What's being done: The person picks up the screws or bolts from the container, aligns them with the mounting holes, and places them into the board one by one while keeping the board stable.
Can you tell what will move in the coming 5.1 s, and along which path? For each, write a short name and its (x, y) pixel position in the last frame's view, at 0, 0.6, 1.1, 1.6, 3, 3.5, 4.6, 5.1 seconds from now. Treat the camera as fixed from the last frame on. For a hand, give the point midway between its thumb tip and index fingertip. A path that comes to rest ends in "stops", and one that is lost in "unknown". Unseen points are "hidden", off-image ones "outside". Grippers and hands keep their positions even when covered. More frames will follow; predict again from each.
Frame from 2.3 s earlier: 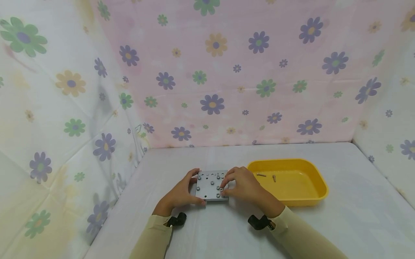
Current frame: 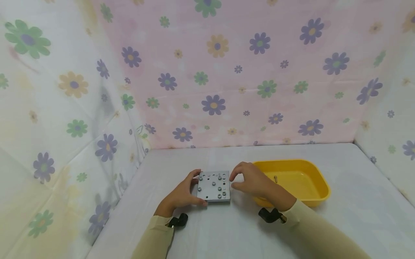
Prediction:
right hand: (227, 184) (236, 178) (245, 173) (252, 171) (256, 181) stops

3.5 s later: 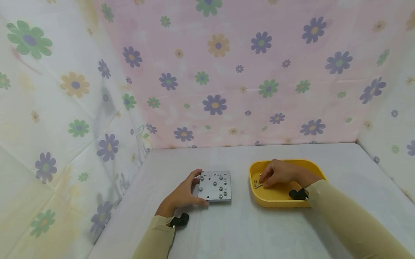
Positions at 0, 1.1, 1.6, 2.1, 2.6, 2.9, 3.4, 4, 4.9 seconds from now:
small silver screw: (259, 186) (259, 185) (262, 183) (264, 182) (264, 180) (264, 177) (264, 173) (266, 167) hidden
right hand: (258, 184) (257, 184) (259, 181) (260, 180) (260, 177) (261, 175) (262, 172) (262, 167) (262, 165)

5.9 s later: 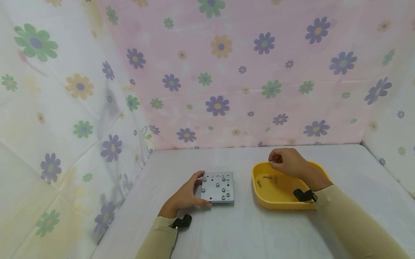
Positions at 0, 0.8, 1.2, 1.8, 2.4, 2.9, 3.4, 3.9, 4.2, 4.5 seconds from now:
small silver screw: (271, 163) (269, 163) (267, 164) (264, 166) (256, 169) (249, 173) (241, 176) (230, 176) (225, 179) (222, 184)
right hand: (267, 164) (263, 163) (262, 163) (258, 163) (251, 166) (244, 172) (235, 176) (225, 176) (220, 179) (217, 182)

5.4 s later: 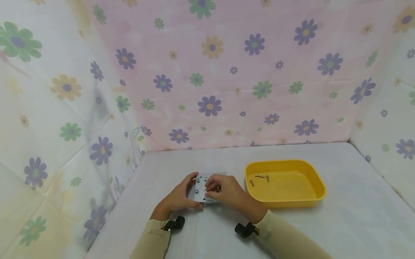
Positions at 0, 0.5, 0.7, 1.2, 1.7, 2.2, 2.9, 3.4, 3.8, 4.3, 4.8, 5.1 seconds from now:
right hand: (201, 191) (199, 193) (198, 193) (198, 194) (198, 194) (199, 195) (199, 195) (200, 195) (201, 192) (206, 187) (215, 181) (221, 178)

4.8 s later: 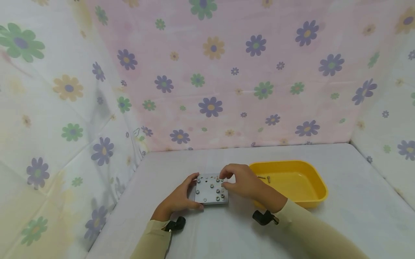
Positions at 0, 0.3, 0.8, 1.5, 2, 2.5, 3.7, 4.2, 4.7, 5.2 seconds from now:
right hand: (216, 182) (222, 178) (233, 172) (244, 166) (252, 163) (254, 166) (258, 179) (259, 179) (255, 180) (255, 181)

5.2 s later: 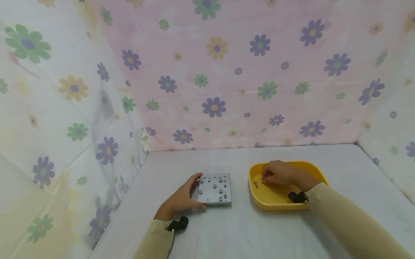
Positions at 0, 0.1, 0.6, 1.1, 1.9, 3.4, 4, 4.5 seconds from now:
small silver screw: (263, 180) (262, 180) (262, 178) (260, 173) (258, 165) (234, 175) (225, 177) (222, 182)
right hand: (259, 181) (258, 181) (258, 178) (256, 175) (255, 167) (230, 174) (221, 177) (218, 182)

